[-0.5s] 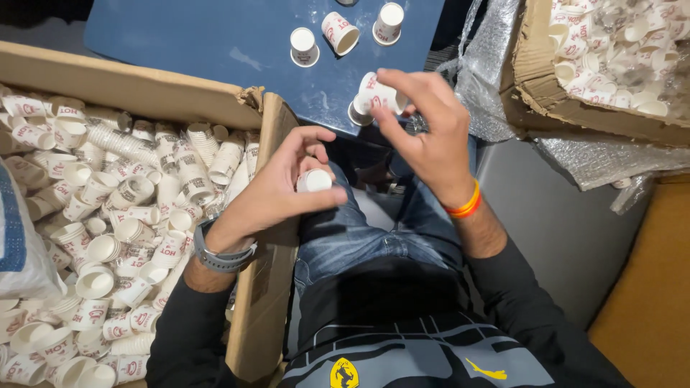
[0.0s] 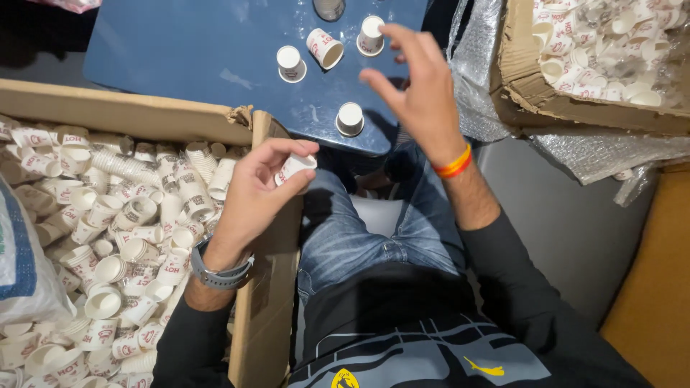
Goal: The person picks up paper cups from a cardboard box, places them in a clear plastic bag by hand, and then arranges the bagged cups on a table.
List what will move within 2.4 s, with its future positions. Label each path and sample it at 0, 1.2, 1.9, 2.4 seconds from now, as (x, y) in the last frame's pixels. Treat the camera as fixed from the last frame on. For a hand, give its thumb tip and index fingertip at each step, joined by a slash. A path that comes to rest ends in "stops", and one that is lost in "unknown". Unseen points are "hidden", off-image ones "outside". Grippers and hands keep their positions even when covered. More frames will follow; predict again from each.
white paper cup with red print: (294, 169) (358, 123) (342, 117) hidden
white paper cup with red print: (325, 48) (325, 48) (360, 60) (352, 110)
white paper cup with red print: (290, 63) (290, 63) (289, 68) (349, 74)
left hand: (309, 175)/(308, 152) (353, 122)/(362, 103) (281, 66)/(281, 45) (339, 88)/(331, 58)
right hand: (362, 80)/(378, 29) (386, 110)/(408, 79) (349, 76)/(353, 35) (339, 123)/(357, 93)

